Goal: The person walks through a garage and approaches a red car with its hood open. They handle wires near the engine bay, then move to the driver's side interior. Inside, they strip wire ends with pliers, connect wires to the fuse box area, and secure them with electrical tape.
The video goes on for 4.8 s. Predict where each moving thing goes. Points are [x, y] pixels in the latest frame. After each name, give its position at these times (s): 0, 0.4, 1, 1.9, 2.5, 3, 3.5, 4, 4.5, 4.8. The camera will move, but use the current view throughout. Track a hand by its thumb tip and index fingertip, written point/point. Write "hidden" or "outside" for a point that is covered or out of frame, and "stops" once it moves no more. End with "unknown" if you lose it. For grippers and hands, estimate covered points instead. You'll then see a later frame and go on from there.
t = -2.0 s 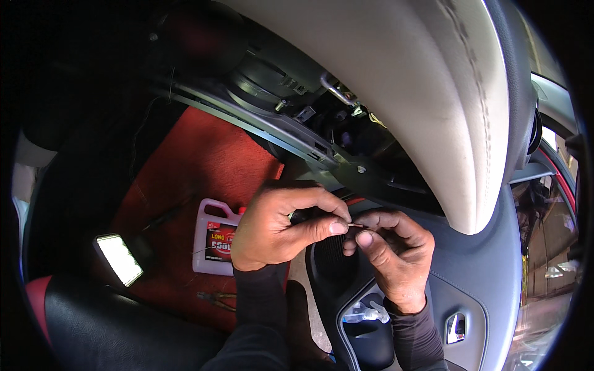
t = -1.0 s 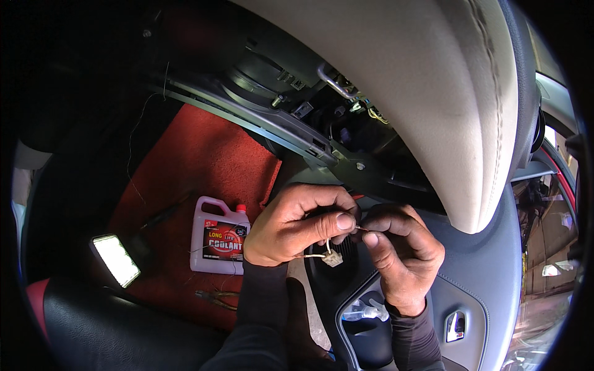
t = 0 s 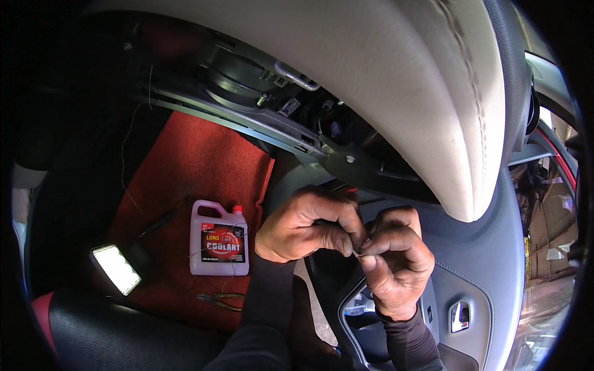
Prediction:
white wire with plastic connector: [357, 254] [339, 255] [226, 178] [380, 242] [379, 338] [370, 340] stops
yellow-handled pliers: [221, 300] [221, 300] [221, 300] [315, 337] [382, 350] [378, 356] [380, 357] [375, 358] stops
left hand: [354, 255]/[353, 247] [323, 256]/[325, 245] [202, 147]/[214, 138] [366, 252]/[370, 242] [378, 332]/[379, 329] [368, 337]/[370, 334] stops
right hand: [355, 259]/[362, 248] [356, 259]/[359, 230] [246, 220]/[243, 214] [273, 323]/[270, 309] [369, 359]/[368, 357] [367, 364]/[370, 358] [369, 364]/[372, 358] [363, 365]/[365, 360] stops

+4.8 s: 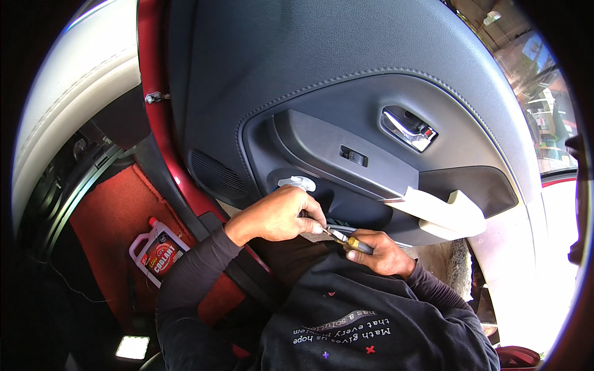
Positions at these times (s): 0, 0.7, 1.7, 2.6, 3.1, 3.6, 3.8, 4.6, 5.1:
white wire with plastic connector: [327, 231] [329, 227] [332, 229] [205, 168] hidden hidden hidden hidden [130, 219]
yellow-handled pliers: [352, 242] [354, 239] [359, 236] [261, 265] [226, 290] stops
left hand: [319, 231]/[321, 224] [322, 225]/[323, 221] [326, 227]/[328, 225] [224, 179]/[221, 170] [145, 176]/[147, 170] [107, 183]/[114, 181] [124, 178]/[126, 178] [121, 186]/[122, 183] [127, 191]/[127, 192]
right hand: [347, 257]/[349, 249] [345, 251]/[349, 246] [354, 246]/[358, 247] [269, 273]/[271, 264] [228, 266]/[227, 256] [124, 181]/[116, 163] [133, 169]/[133, 164] [134, 168]/[124, 163] [131, 183]/[127, 181]

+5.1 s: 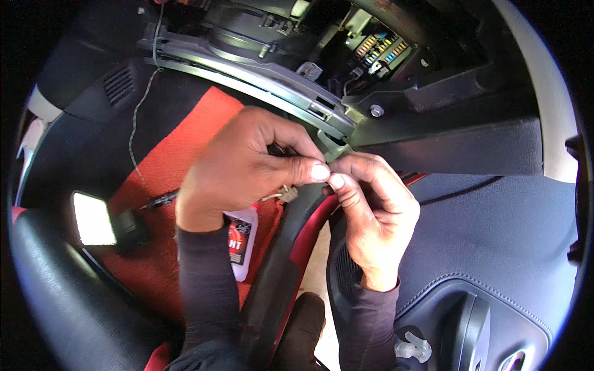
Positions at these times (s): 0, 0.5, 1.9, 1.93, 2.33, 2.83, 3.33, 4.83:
white wire with plastic connector: [284, 193] [255, 150] [294, 193] [286, 198] [424, 194] [435, 231] [423, 239] [332, 147]
left hand: [330, 175]/[318, 172] [288, 136]/[288, 126] [296, 107]/[314, 115] [297, 114]/[317, 125] [389, 196]/[386, 170] [392, 235]/[398, 213] [389, 242]/[394, 217] [291, 109]/[309, 125]
right hand: [337, 176]/[339, 168] [318, 130]/[307, 125] [366, 138]/[333, 82] [366, 136]/[331, 76] [442, 222]/[449, 199] [439, 257]/[453, 201] [444, 255]/[451, 215] [362, 159]/[347, 135]

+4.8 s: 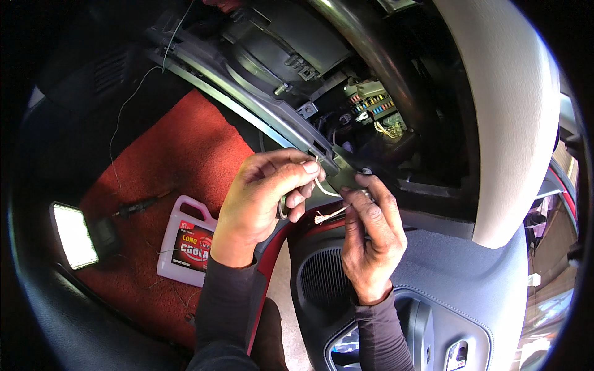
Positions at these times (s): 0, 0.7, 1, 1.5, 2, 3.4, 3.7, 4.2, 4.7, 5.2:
white wire with plastic connector: [332, 199] [327, 193] [347, 119] hidden hidden hidden [306, 243] [278, 320] [248, 283] [249, 284]
left hand: [308, 165]/[316, 178] [318, 183]/[323, 179] [342, 119]/[336, 113] [358, 115]/[356, 109] [363, 116]/[350, 115] [333, 99]/[330, 96] [293, 213]/[302, 216] [273, 286]/[279, 290] [249, 272]/[254, 272] [241, 255]/[251, 254]
right hand: [349, 207]/[345, 192] [334, 209]/[333, 192] [285, 240]/[296, 220] [239, 279]/[240, 260] [237, 276]/[241, 257] [241, 262]/[242, 252] [246, 249]/[244, 241] [311, 289]/[324, 276] [291, 237]/[276, 242] [267, 246]/[267, 237]

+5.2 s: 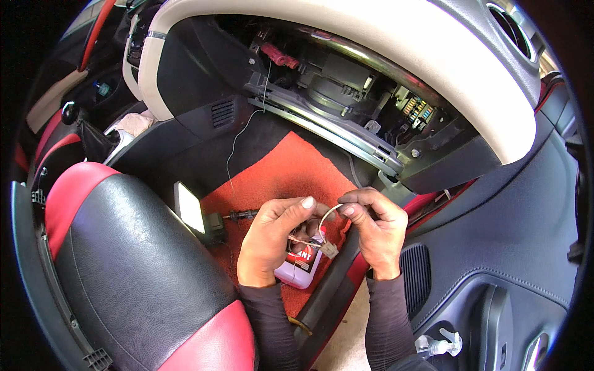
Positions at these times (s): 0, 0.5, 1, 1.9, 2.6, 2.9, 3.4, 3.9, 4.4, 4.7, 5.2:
white wire with plastic connector: [324, 238] [352, 236] [353, 237] [370, 198] [362, 233] [358, 250] [349, 279] [335, 269] [329, 240] [317, 208] hidden
black electrical tape roll: hidden hidden hidden hidden hidden hidden [350, 291] [336, 273] [315, 268] [269, 240] [282, 209]
left hand: [317, 205]/[328, 217] [346, 217]/[345, 212] [347, 214]/[345, 210] [369, 201]/[370, 199] unknown
right hand: [339, 208]/[340, 202] [347, 205]/[346, 201] [351, 206]/[348, 195] [381, 223]/[386, 195] unknown

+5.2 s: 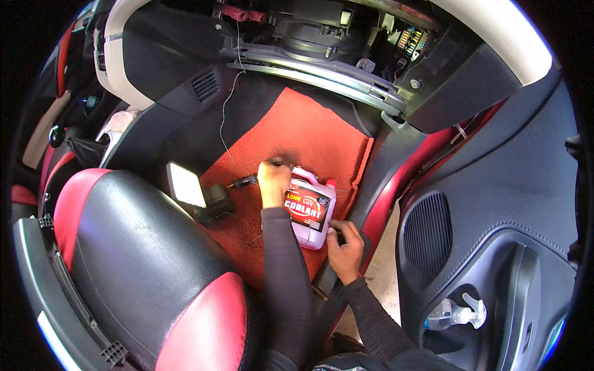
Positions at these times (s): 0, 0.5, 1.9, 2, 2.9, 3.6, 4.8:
left hand: [289, 165]/[283, 163] [264, 147]/[277, 152] [301, 329]/[297, 323] [302, 327]/[298, 322] outside unknown
right hand: [331, 229]/[332, 222] [300, 278]/[305, 264] [305, 282]/[311, 276] [306, 281]/[312, 276] unknown

